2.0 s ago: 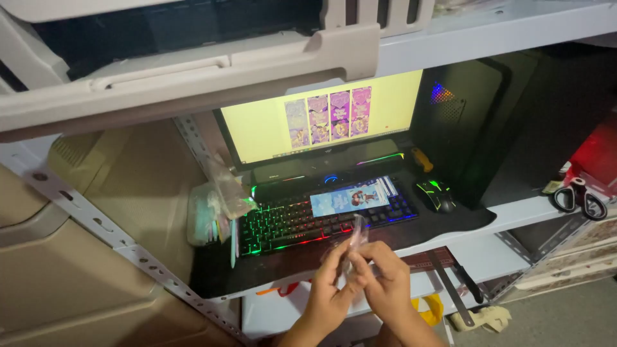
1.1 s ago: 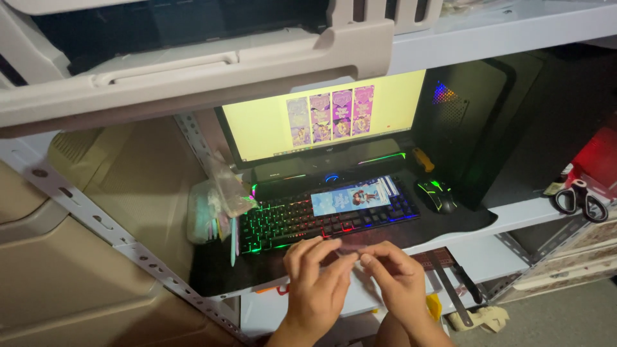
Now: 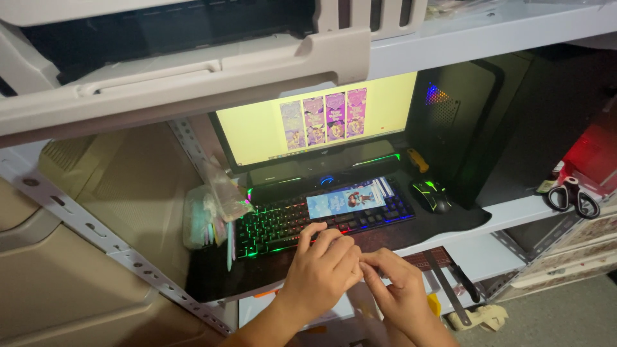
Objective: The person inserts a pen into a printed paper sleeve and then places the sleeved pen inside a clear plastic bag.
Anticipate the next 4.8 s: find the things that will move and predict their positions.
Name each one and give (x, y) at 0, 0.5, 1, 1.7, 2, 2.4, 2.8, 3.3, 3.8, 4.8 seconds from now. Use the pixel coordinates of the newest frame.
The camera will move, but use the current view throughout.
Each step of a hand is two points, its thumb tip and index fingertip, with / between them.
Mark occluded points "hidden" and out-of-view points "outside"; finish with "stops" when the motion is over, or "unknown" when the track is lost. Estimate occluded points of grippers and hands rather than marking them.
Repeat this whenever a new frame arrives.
clear bag with purple sleeve and yellow pen: (362, 301) (367, 300) (380, 272) (373, 274) (366, 286) (359, 278) (354, 293) (354, 286) (354, 277) (356, 270)
left hand: (349, 252)/(351, 255) (341, 248)/(343, 257) (257, 240)/(256, 241) (221, 248)/(239, 238) (317, 255)/(299, 224) (355, 272)/(348, 249) (339, 263)/(338, 251) (336, 261)/(331, 261) (341, 262)/(341, 258) (342, 259)/(345, 244)
right hand: (364, 265)/(358, 265) (361, 262)/(354, 261) (385, 250)/(378, 247) (384, 246)/(376, 242) (381, 244)/(375, 241) (366, 257)/(362, 252) (367, 254)/(362, 255) (370, 254)/(368, 253) (375, 257)/(374, 254) (375, 255)/(378, 254)

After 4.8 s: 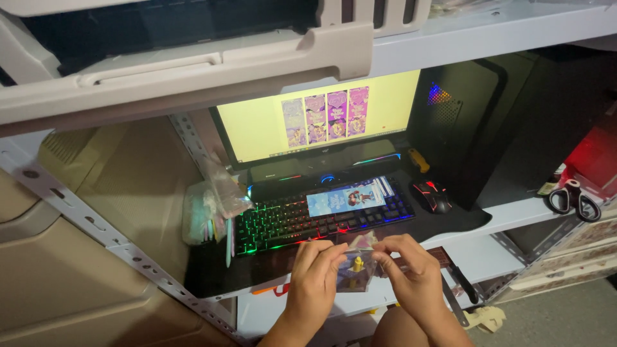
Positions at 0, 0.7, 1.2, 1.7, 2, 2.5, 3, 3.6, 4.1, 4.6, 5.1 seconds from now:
clear bag with purple sleeve and yellow pen: (356, 269) (348, 272) (345, 274) (344, 285) (361, 287) (400, 289) (383, 290) (352, 282) (348, 290) stops
left hand: (341, 257)/(344, 243) (334, 250)/(335, 249) (336, 242)/(338, 246) (333, 236)/(330, 249) (335, 237)/(337, 249) (346, 319)/(346, 321) (381, 312)/(385, 297) (323, 283)/(319, 263) (342, 274)/(336, 280) (346, 278)/(336, 284) (341, 275)/(332, 283)
right hand: (375, 254)/(378, 253) (364, 242)/(363, 245) (364, 238)/(365, 243) (367, 236)/(368, 243) (369, 233)/(370, 239) (386, 225)/(387, 229) (370, 224)/(361, 236) (363, 265)/(365, 267) (377, 262)/(373, 263) (371, 259)/(372, 263) (368, 258)/(367, 264)

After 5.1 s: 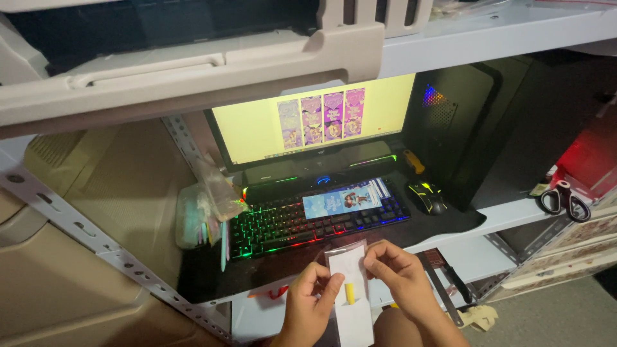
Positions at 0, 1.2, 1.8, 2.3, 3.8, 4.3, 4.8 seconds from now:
clear bag with purple sleeve and yellow pen: (350, 293) (347, 292) (344, 292) (344, 293) (433, 193) (441, 179) (460, 183)
left hand: (339, 277)/(330, 286) (351, 281)/(333, 252) (347, 278)/(333, 250) (344, 277)/(332, 250) (311, 319)/(315, 329) unknown
right hand: (367, 260)/(366, 267) (364, 263)/(367, 275) (360, 260)/(363, 266) (358, 262)/(363, 268) (453, 222)/(453, 217) (455, 191)/(464, 188) (487, 206)/(497, 211)

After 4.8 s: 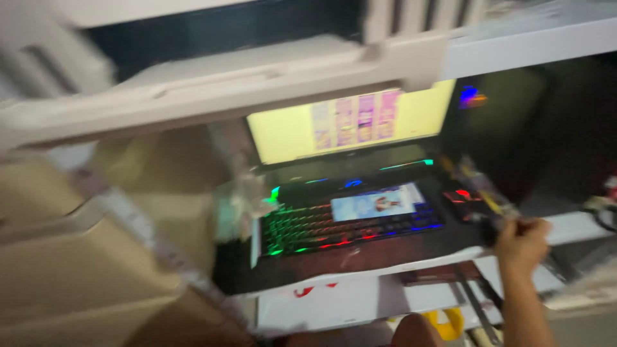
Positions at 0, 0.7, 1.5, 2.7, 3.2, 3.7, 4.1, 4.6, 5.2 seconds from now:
clear bag with purple sleeve and yellow pen: (485, 193) (468, 197) stops
light blue printed paper sleeve: (372, 204) (372, 204) (372, 204) (347, 218) (348, 217) (347, 216) (355, 213) (356, 199) (365, 243)
left hand: (322, 336)/(330, 338) (223, 240)/(223, 240) (221, 239)/(218, 240) (221, 244)/(219, 242) (221, 244)/(218, 242) (221, 241)/(218, 243) (224, 244)/(217, 248) (217, 259)/(220, 266) (219, 247)/(215, 240)
right hand: (514, 218)/(526, 223) (491, 231)/(497, 240) (451, 233)/(452, 235) (357, 225)/(351, 201) (356, 225)/(352, 202) (357, 220)/(353, 199) (363, 206)/(364, 200) (373, 203)/(379, 205) (373, 243)/(381, 247)

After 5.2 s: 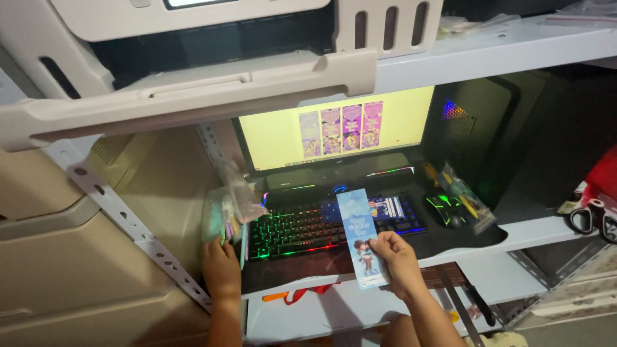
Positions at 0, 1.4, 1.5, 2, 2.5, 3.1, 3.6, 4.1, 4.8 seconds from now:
light blue printed paper sleeve: (362, 238) (315, 270) (315, 271) (329, 280) (336, 284) (339, 277) (342, 275) (342, 277) (343, 280)
mint green pen: (223, 237) (359, 241) (361, 245) (365, 243) (375, 237) stops
left hand: (225, 243)/(221, 237) (311, 271)/(303, 247) (312, 274)/(308, 250) (330, 288)/(326, 256) (337, 297)/(334, 259) (337, 291)/(338, 261) (340, 291)/(342, 262) (343, 283)/(341, 256) (343, 282)/(337, 253)
right hand: (371, 242)/(379, 245) (366, 270)/(365, 265) (370, 266)/(371, 263) (367, 255)/(359, 241) (368, 245)/(362, 240) (367, 245)/(363, 239) (371, 244)/(367, 235) (372, 247)/(368, 239) (370, 251)/(366, 240)

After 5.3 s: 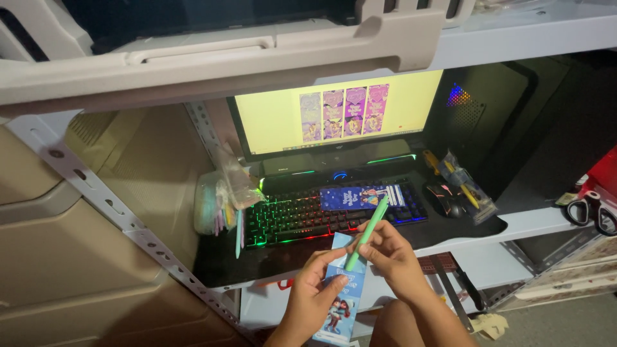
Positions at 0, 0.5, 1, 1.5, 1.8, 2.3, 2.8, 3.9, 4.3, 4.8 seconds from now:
light blue printed paper sleeve: (342, 287) (344, 291) (347, 288) (344, 289) (343, 296) (346, 295) (355, 287) stops
mint green pen: (367, 234) (366, 236) (364, 246) (359, 250) (357, 257) (351, 272) (355, 278) stops
left hand: (345, 277)/(347, 249) (348, 279)/(350, 250) (347, 297)/(353, 244) (342, 295)/(349, 246) (340, 301)/(348, 251) (338, 305)/(346, 248) (351, 294)/(355, 238) (348, 286)/(354, 238) (346, 281)/(351, 240) (352, 288)/(350, 239)
right hand: (359, 247)/(359, 233) (372, 222)/(379, 193) (372, 225)/(372, 206) (372, 222)/(370, 206) (369, 226)/(365, 213) (363, 231)/(354, 226) (362, 236)/(352, 233) (361, 240)/(352, 231) (358, 241)/(349, 232) (357, 242)/(348, 234)

